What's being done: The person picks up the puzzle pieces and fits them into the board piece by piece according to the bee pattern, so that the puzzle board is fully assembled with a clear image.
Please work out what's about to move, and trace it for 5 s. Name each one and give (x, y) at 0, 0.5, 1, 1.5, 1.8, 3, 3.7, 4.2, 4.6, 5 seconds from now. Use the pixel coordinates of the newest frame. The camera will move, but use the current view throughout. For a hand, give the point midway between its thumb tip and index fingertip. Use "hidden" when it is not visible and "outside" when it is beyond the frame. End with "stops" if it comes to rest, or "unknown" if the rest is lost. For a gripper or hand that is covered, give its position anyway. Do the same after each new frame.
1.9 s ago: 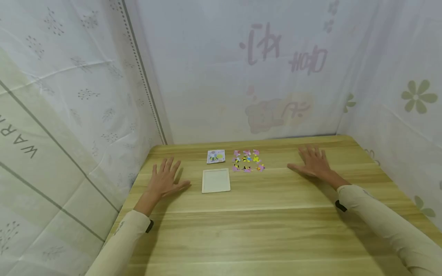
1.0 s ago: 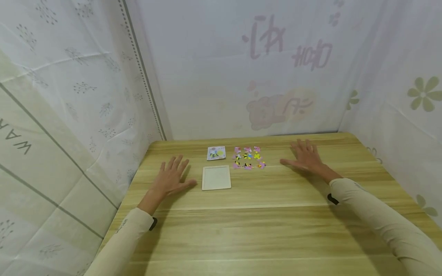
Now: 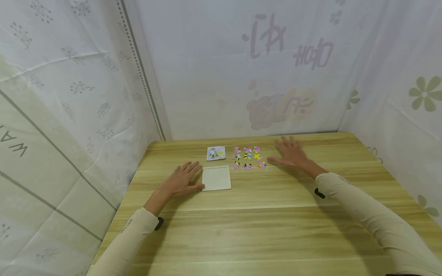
pink corner puzzle piece: (238, 150) (238, 150) (238, 150) (238, 150) (238, 150) (236, 151) (234, 150) (228, 157) (222, 163) (217, 168)
right hand: (269, 150) (261, 148) (252, 147) (244, 147) (240, 147) (233, 150) (230, 150) (224, 157) (219, 164) (213, 169)

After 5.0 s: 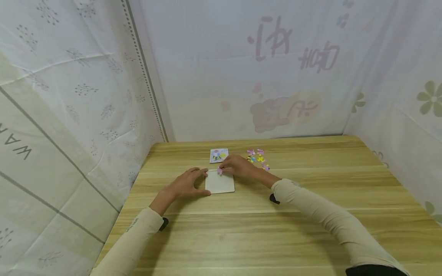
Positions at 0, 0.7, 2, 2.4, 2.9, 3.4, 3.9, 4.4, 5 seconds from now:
pink corner puzzle piece: (220, 171) (212, 176) stops
right hand: (216, 171) (209, 176) (219, 169) (230, 162) (241, 154) (247, 153) (244, 152) (242, 153) (241, 154)

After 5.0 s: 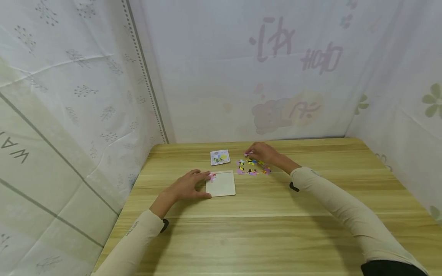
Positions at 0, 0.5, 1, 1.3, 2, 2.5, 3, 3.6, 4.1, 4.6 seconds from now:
pink edge puzzle piece: (247, 156) (245, 159) (240, 163) (236, 167) (226, 172) (220, 175) stops
right hand: (243, 156) (241, 160) (238, 163) (233, 168) (223, 174) (217, 176) (214, 178) (214, 178) (219, 172) (231, 164)

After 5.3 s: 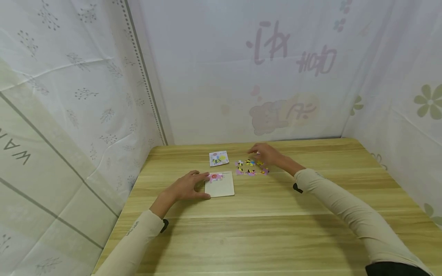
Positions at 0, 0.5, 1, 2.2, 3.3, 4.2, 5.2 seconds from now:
pink and yellow corner puzzle piece: (260, 154) (260, 154) (260, 154) (248, 158) (233, 170) (226, 177) (226, 176)
right hand: (246, 156) (254, 155) (255, 156) (245, 162) (229, 173) (221, 179) (223, 174)

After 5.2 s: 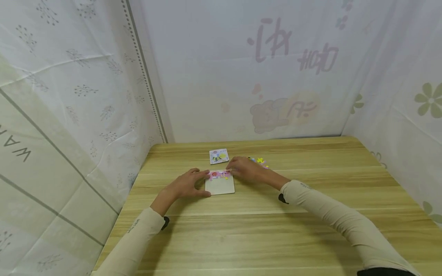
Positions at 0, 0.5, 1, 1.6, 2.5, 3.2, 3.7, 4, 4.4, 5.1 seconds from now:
pink and white puzzle piece with bee stripes: (240, 160) (240, 160) (239, 161) (235, 164) (223, 175) (212, 182) stops
right hand: (224, 172) (232, 164) (233, 164) (229, 165) (218, 177) (209, 182) (206, 184) (206, 184) (205, 185) (216, 179)

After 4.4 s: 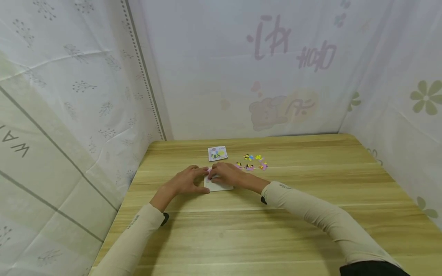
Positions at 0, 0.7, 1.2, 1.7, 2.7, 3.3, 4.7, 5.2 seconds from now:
yellow, black and blue puzzle piece: (249, 156) (249, 156) (249, 156) (249, 156) (245, 156) (245, 157) (241, 161) (236, 163)
right hand: (204, 182) (215, 176) (230, 164) (242, 159) (240, 158) (240, 157) (238, 162) (233, 166)

